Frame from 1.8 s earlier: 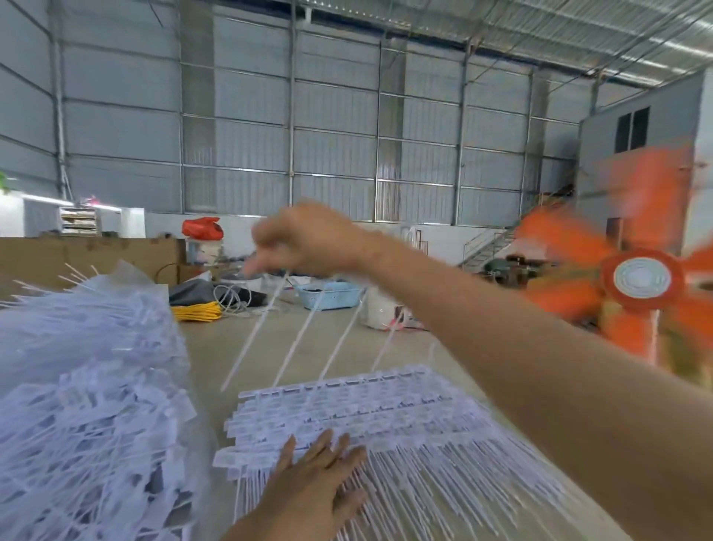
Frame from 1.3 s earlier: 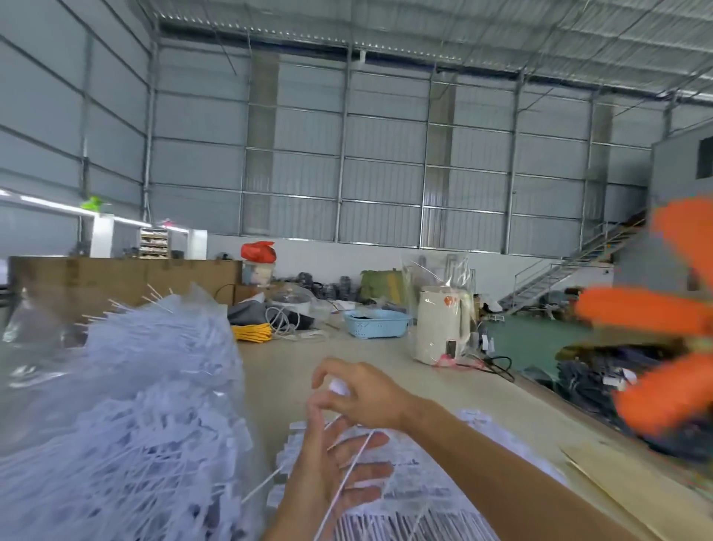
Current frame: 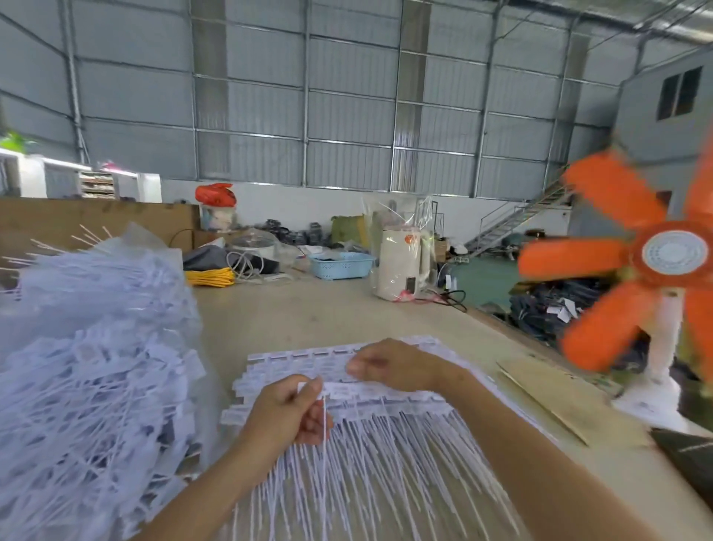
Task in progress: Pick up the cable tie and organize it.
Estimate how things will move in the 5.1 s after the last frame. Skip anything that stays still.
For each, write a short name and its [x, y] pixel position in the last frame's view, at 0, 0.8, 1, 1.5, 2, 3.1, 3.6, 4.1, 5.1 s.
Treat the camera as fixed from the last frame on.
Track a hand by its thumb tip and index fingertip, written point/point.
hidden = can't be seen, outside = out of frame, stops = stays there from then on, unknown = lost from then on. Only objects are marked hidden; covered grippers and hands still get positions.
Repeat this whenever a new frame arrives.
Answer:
strip of white cable ties: [351, 393] [321, 403] [320, 403] [384, 365] [319, 386] [334, 387] [350, 391] [348, 386] [337, 380]
left hand: [321, 380]/[320, 405] [310, 368]/[310, 406] [308, 370]/[307, 411] [279, 349]/[280, 381] [311, 364]/[302, 392] [312, 352]/[308, 384] unknown
right hand: [347, 370]/[361, 377] [308, 395]/[310, 406] [308, 397]/[309, 409] [358, 341]/[369, 361] [303, 396]/[310, 377] [315, 372]/[328, 385] [324, 373]/[332, 386] [324, 370]/[327, 375] [329, 374]/[336, 389]

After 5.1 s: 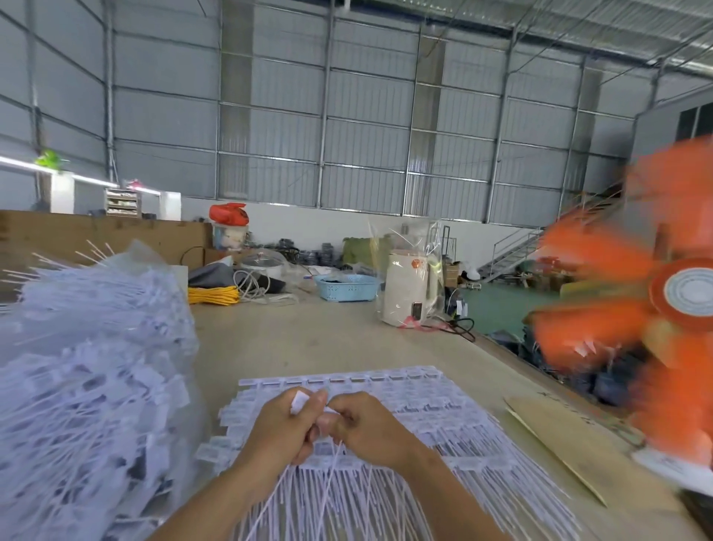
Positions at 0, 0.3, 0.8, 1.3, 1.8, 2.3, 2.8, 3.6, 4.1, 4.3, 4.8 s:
strip of white cable ties: [325, 415] [321, 416] [322, 396] [322, 409] [325, 411] [314, 407] [309, 408] [314, 404] [305, 406] [301, 409] [308, 408]
left hand: [326, 388]/[320, 414] [308, 392]/[295, 416] [307, 360]/[331, 406] [311, 376]/[316, 397] [317, 381]/[311, 407] [313, 379]/[312, 401] [312, 378]/[310, 405] [305, 360]/[324, 403] [305, 376]/[303, 398] [312, 380]/[302, 404] [311, 376]/[312, 406]
right hand: [317, 408]/[325, 425] [310, 408]/[321, 420] [309, 396]/[320, 406] [304, 407]/[319, 430] [311, 405]/[330, 430] [309, 407]/[315, 429] [305, 402]/[321, 415] [323, 416]/[294, 387] [312, 406]/[312, 426] [312, 406]/[324, 433] [312, 402]/[317, 428]

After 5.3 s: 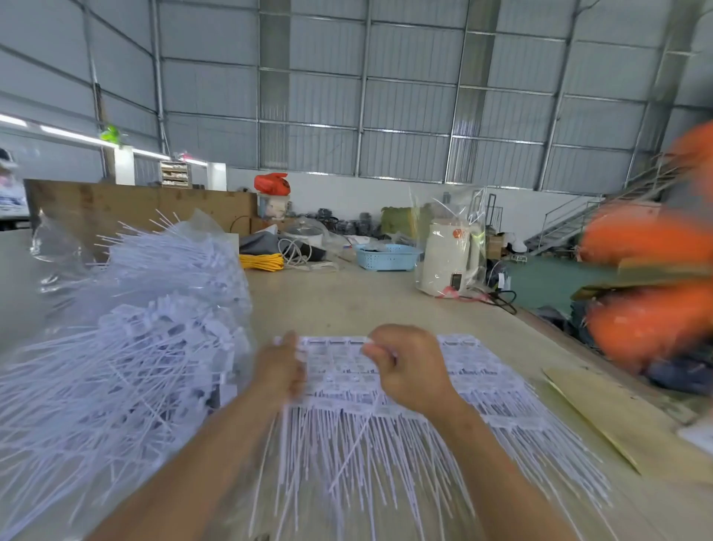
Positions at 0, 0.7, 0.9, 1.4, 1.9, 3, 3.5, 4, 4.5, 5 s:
strip of white cable ties: [373, 363] [356, 367] [389, 331] hidden hidden hidden hidden hidden hidden hidden
clear plastic bag of cable ties: [128, 374] [128, 374] [128, 374] [128, 374] [128, 374] [105, 377] [110, 364] [124, 357] [117, 354] [117, 361]
left hand: [297, 332]/[298, 352] [377, 330]/[349, 330] [375, 350]/[372, 349] [98, 356]/[111, 347] [232, 419]/[216, 330] [175, 414]/[178, 330] [31, 310]/[41, 302] [10, 265]/[0, 289] outside [56, 252]/[31, 247]
right hand: [364, 337]/[381, 359] [362, 338]/[347, 322] [397, 312]/[390, 296] [312, 357]/[311, 328] [255, 401]/[230, 401] [206, 420]/[200, 394] [133, 436]/[153, 359] [91, 429]/[71, 374] [123, 368]/[133, 327] [119, 393]/[102, 330]

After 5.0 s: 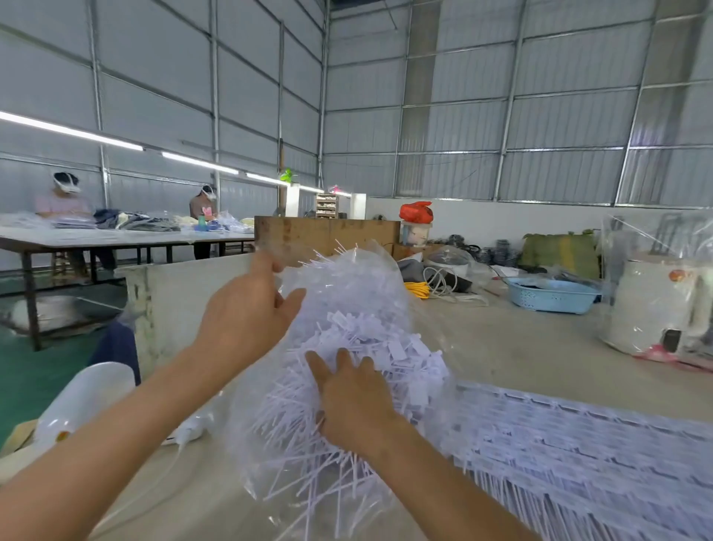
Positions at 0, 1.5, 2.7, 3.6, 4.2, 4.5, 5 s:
strip of white cable ties: hidden hidden hidden hidden [602, 522] [602, 522] [619, 540]
clear plastic bag of cable ties: [334, 385] [350, 376] [316, 374] [319, 378] [344, 387] stops
left hand: [299, 282]/[283, 277] [335, 250]/[319, 233] [338, 488]/[351, 371] [411, 425]/[431, 371] [460, 448]/[513, 410] [509, 452]/[505, 430] [527, 505]/[499, 472]
right hand: [321, 409]/[311, 348] [369, 300]/[349, 294] [438, 295]/[436, 283] [504, 324]/[496, 307] [586, 475]/[586, 440] [611, 498]/[595, 450] outside

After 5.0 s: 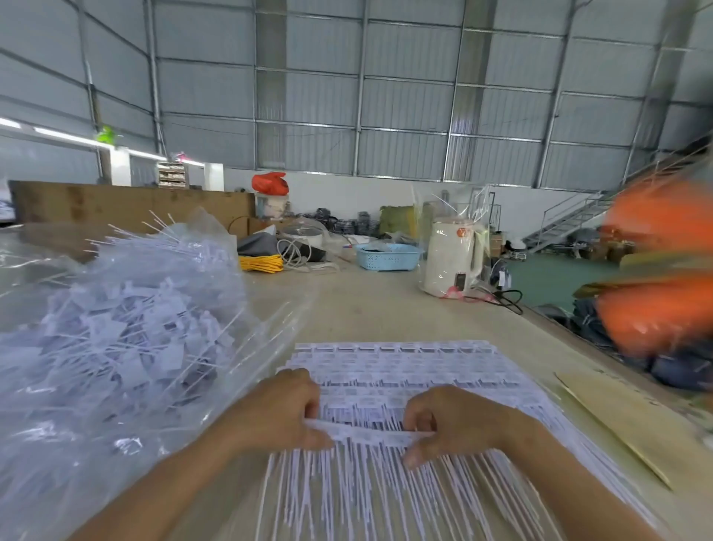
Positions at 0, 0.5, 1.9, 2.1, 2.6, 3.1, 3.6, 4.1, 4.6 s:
strip of white cable ties: [396, 441] [467, 359] [451, 392] [453, 384] [489, 375] [444, 380] [452, 393] [482, 359] [391, 366]
left hand: [336, 438]/[314, 418] [352, 350]/[345, 350] [350, 333]/[351, 356] [345, 335]/[343, 358] [349, 324]/[366, 334] [344, 323]/[358, 343] [348, 340]/[346, 365] [324, 348]/[336, 360] [336, 326]/[361, 350]
right hand: [396, 462]/[407, 440] [449, 354]/[469, 352] [356, 354]/[361, 368] [361, 353]/[362, 363] [349, 320]/[348, 323] [361, 343]/[367, 360] [352, 364]/[355, 376] [353, 339]/[351, 341] [333, 351]/[336, 330]

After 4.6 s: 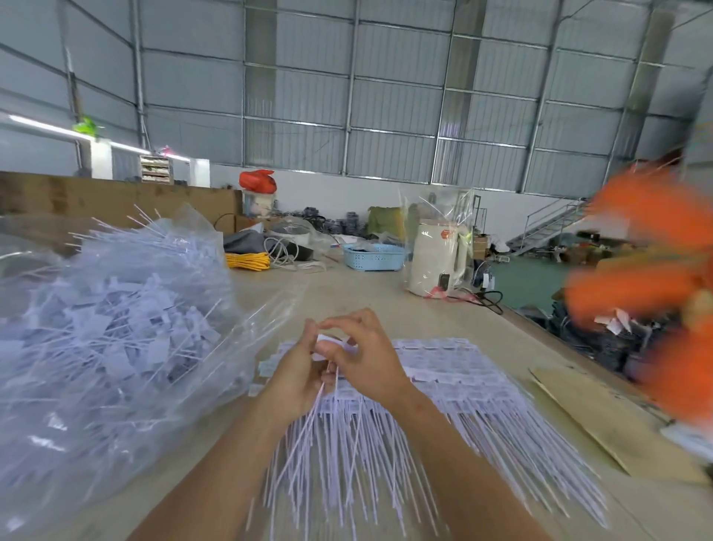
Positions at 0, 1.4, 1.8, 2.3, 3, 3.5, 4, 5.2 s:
strip of white cable ties: [373, 359] [363, 337] [365, 336] [364, 338] [424, 357] [432, 357] [394, 345] [452, 342]
left hand: [321, 321]/[345, 344] [240, 61]/[234, 70] [217, 324]/[214, 307] [360, 331]/[321, 364] [331, 332]/[328, 348] [367, 307]/[382, 337] [360, 318]/[362, 338] [250, 236]/[248, 243]
right hand: [317, 344]/[321, 324] [351, 335]/[364, 351] [351, 336]/[365, 352] [349, 336]/[360, 348] [350, 335]/[357, 349] [354, 333]/[348, 308] [359, 338]/[383, 356] [375, 312]/[388, 329]

